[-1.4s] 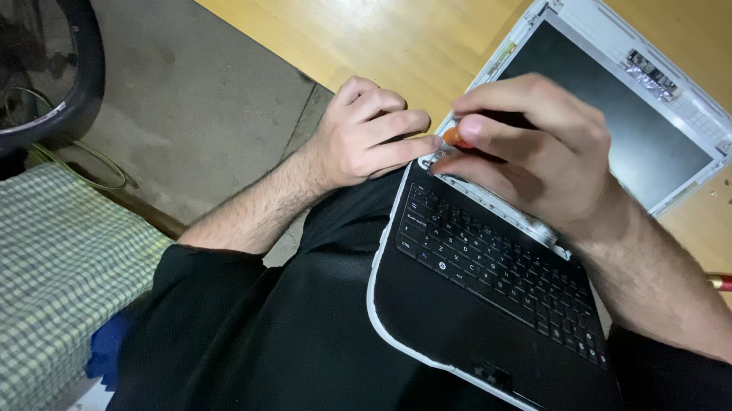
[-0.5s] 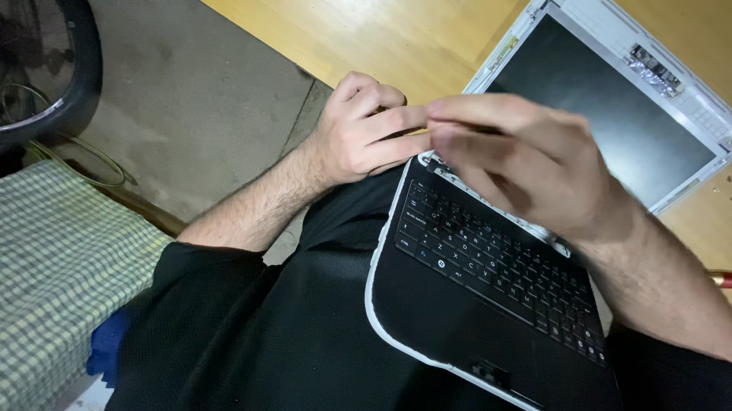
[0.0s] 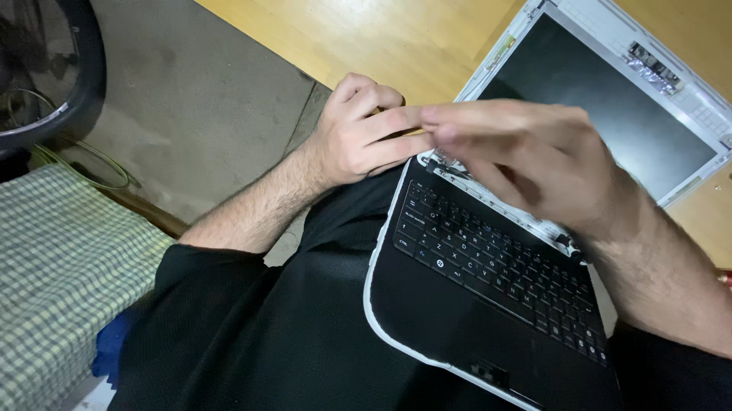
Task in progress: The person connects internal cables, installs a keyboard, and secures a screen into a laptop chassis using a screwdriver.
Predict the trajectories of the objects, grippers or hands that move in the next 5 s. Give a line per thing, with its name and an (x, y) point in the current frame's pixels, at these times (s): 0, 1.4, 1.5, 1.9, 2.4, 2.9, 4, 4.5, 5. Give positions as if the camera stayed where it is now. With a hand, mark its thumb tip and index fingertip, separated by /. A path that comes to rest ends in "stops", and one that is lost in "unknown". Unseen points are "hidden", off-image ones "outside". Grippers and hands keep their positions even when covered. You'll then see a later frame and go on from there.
orange-handled screwdriver: hidden hidden (444, 143) (445, 139) (446, 135) (453, 135) (460, 133) (455, 139) (462, 138)
right hand: (453, 157)/(435, 131) (436, 152)/(440, 131) (440, 137)/(441, 127) (446, 152)/(430, 132) (452, 133)/(453, 126) (456, 140)/(458, 131) (451, 143)/(470, 123) (450, 145)/(461, 133) (453, 148)/(475, 120)

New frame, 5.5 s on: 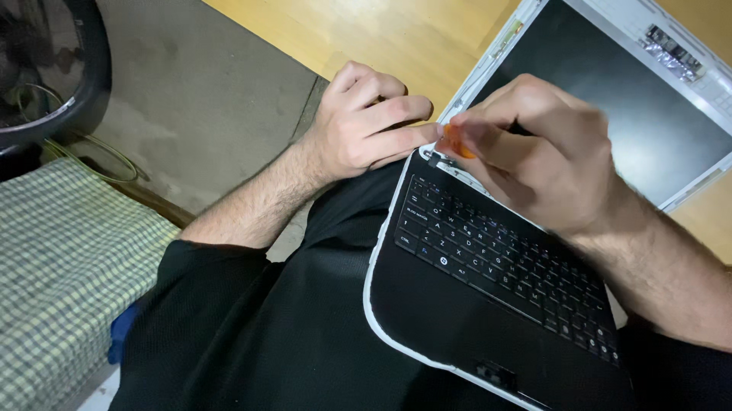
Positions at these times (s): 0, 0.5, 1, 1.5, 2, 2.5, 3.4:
orange-handled screwdriver: (457, 140) (625, 118) outside outside outside outside outside
black and white laptop: (506, 229) (504, 222) (516, 222) (514, 219) (514, 219) (516, 215) (510, 218)
tiny metal screw: hidden hidden hidden outside outside (675, 30) hidden
left hand: (430, 142)/(438, 126) (436, 138)/(449, 125) (449, 130)/(467, 126) (500, 38)/(476, 38) outside (668, 12)/outside (630, 35)/(623, 13)
right hand: (442, 126)/(456, 124) (561, 126)/(647, 84) outside outside outside outside outside

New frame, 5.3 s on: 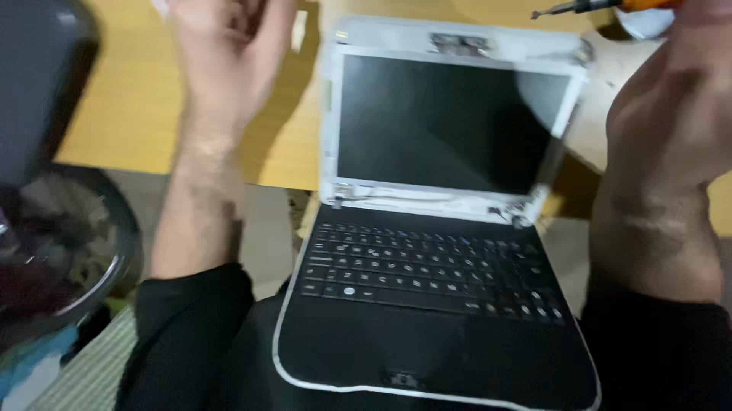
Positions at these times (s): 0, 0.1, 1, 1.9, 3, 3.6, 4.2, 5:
orange-handled screwdriver: hidden (689, 40) (715, 169) (652, 240) (613, 221) (397, 22) outside (351, 12)
black and white laptop: (426, 226) (426, 226) (435, 223) (450, 225) (437, 229) (417, 225) stops
tiny metal screw: hidden (582, 47) (599, 177) (546, 235) (509, 232) (355, 111) (332, 67) hidden
left hand: outside/(237, 44) outside/(268, 38) (340, 35)/(343, 18) (349, 34)/(357, 18) (329, 83)/(326, 6) (340, 114)/(334, 96) (338, 108)/(332, 85) (351, 107)/(327, 74)

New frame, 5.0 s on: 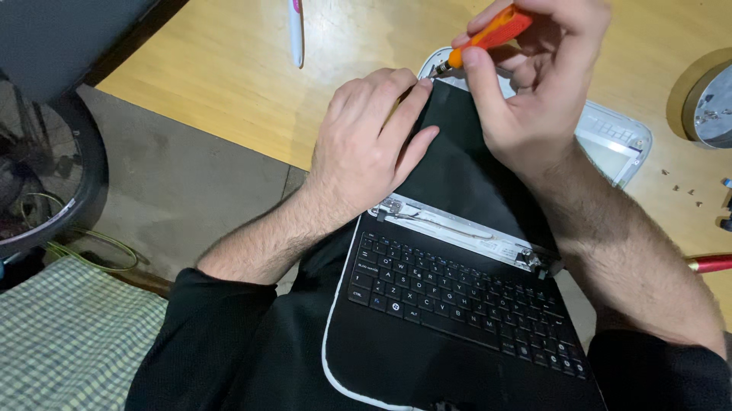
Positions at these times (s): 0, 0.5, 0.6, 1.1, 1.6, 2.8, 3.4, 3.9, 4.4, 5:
orange-handled screwdriver: (489, 37) (457, 62) (454, 66) (433, 69) (456, 51) (452, 58) (449, 68) (457, 63) (716, 11) (705, 157)
black and white laptop: (455, 249) (455, 249) (454, 250) (452, 251) (452, 253) (453, 252) (451, 253) (452, 252) (468, 257) (473, 257)
tiny metal screw: (580, 16) (580, 16) (580, 16) (580, 16) (580, 16) (580, 16) (580, 16) (580, 16) (580, 16) (545, 138)
left hand: (435, 123)/(425, 85) (436, 126)/(425, 84) (435, 128)/(423, 86) (432, 130)/(419, 90) (431, 132)/(421, 86) (432, 131)/(421, 87) (431, 132)/(419, 90) (432, 131)/(421, 88) (439, 125)/(434, 78) (437, 128)/(427, 100)
right hand: (474, 43)/(521, 6) (448, 64)/(481, 45) (428, 72)/(479, 52) (414, 56)/(443, 58) (436, 54)/(478, 49) (423, 56)/(472, 55) (416, 66)/(469, 64) (420, 65)/(478, 46) outside unknown

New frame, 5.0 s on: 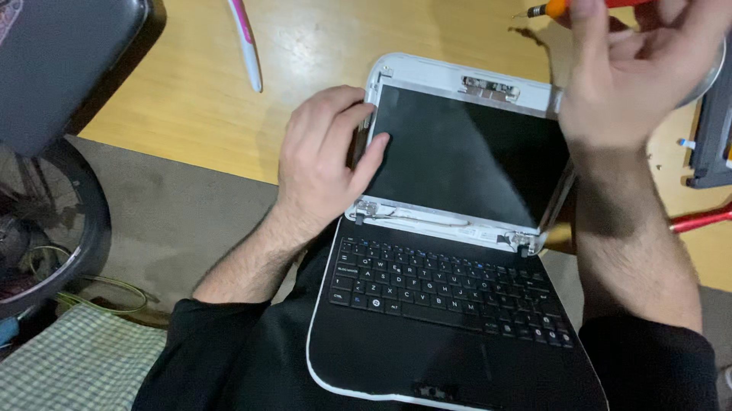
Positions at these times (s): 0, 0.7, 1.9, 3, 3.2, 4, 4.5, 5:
orange-handled screwdriver: (627, 114) (653, 228) (640, 232) (602, 246) (612, 242) (608, 246) stops
black and white laptop: (439, 243) (448, 244) (475, 240) (462, 239) (461, 240) (464, 238) (460, 238) (458, 238)
tiny metal screw: (518, 124) (535, 230) (539, 222) (545, 224) stops
left hand: (383, 131)/(369, 108) (519, 232)/(556, 195) (566, 220)/(559, 221) (564, 226)/(548, 215) (564, 223)/(544, 217) (569, 226)/(551, 216) (559, 220)/(542, 218) (559, 223)/(543, 218)

